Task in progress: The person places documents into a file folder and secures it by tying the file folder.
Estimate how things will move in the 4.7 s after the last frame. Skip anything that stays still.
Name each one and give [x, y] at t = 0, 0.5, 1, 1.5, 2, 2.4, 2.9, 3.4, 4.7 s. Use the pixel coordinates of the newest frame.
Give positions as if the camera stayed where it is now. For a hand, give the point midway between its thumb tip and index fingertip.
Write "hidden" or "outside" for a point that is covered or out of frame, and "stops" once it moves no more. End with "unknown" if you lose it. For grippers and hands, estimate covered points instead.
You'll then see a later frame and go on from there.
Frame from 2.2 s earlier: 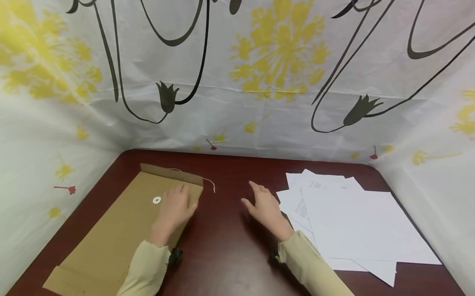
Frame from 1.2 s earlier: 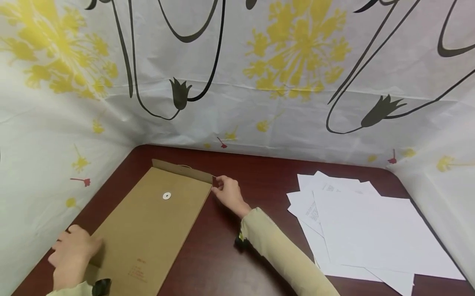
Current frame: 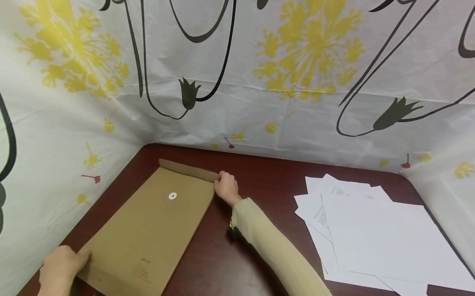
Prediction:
brown string-tie file folder: [149, 228] [158, 224] [174, 217] [194, 215] [209, 221] [213, 220] stops
right hand: [220, 181] [231, 184] [250, 193] [273, 215] [283, 241] [284, 254] [285, 261] [283, 265] [281, 264]

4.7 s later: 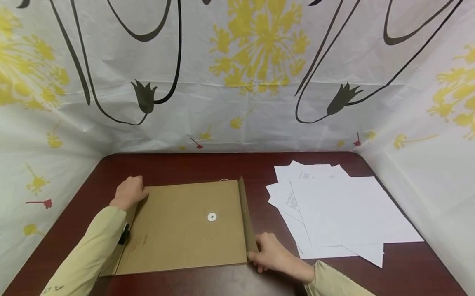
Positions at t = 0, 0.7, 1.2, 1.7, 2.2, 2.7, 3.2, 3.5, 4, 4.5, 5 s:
left hand: [146, 190] [164, 188] [211, 206] [241, 220] [243, 222] [234, 214] [220, 208] [221, 210] [238, 216] [244, 222] [261, 201]
right hand: [257, 255] [255, 246] [253, 235] [254, 235] [257, 237] [260, 236] [259, 235] [258, 236] [254, 237] [259, 239] [297, 244]

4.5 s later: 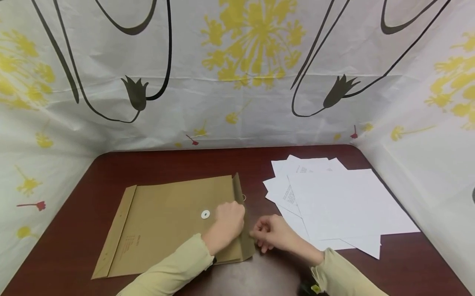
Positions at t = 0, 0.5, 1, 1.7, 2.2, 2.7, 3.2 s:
left hand: [242, 219] [258, 198] [291, 175] [297, 177] [300, 176] [298, 172] [297, 170]
right hand: [257, 236] [296, 240] [318, 233] [320, 233] [320, 235] [321, 235] [327, 226]

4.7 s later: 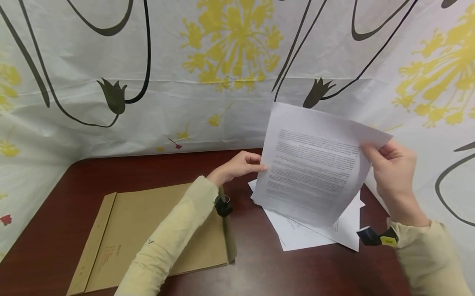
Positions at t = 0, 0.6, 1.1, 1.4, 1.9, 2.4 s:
white sheet printed on one side: [312, 169] [295, 173] [281, 181] [285, 170] [293, 155] [296, 140]
left hand: [272, 168] [260, 156] [254, 151] [253, 141] [221, 143] [231, 156]
right hand: [365, 140] [354, 170] [343, 179] [343, 172] [348, 166] [344, 162]

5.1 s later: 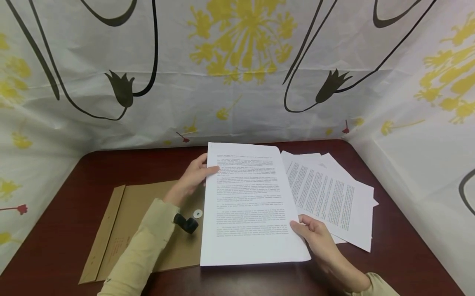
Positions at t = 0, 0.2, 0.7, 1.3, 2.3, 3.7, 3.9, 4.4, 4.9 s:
white sheet printed on one side: [249, 200] [249, 199] [251, 201] [248, 201] [231, 239] [286, 220] [293, 216] [302, 214] [305, 207]
left hand: [223, 162] [222, 160] [223, 166] [223, 168] [239, 194] [222, 194] [226, 194] stops
right hand: [293, 221] [294, 221] [294, 219] [291, 225] [288, 203] [345, 201] [352, 199] [363, 200] [369, 199]

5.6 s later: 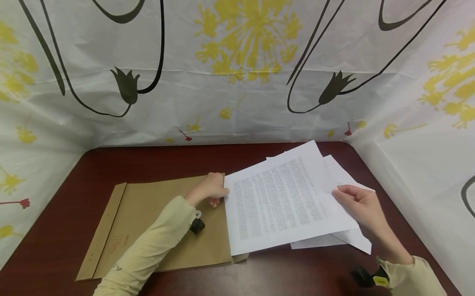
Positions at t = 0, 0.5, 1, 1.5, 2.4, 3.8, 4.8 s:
white sheet printed on one side: [278, 200] [251, 206] [233, 212] [231, 214] [230, 214] [231, 214] hidden
right hand: [335, 193] [309, 201] [285, 210] [277, 212] [259, 212] [240, 216] [233, 219]

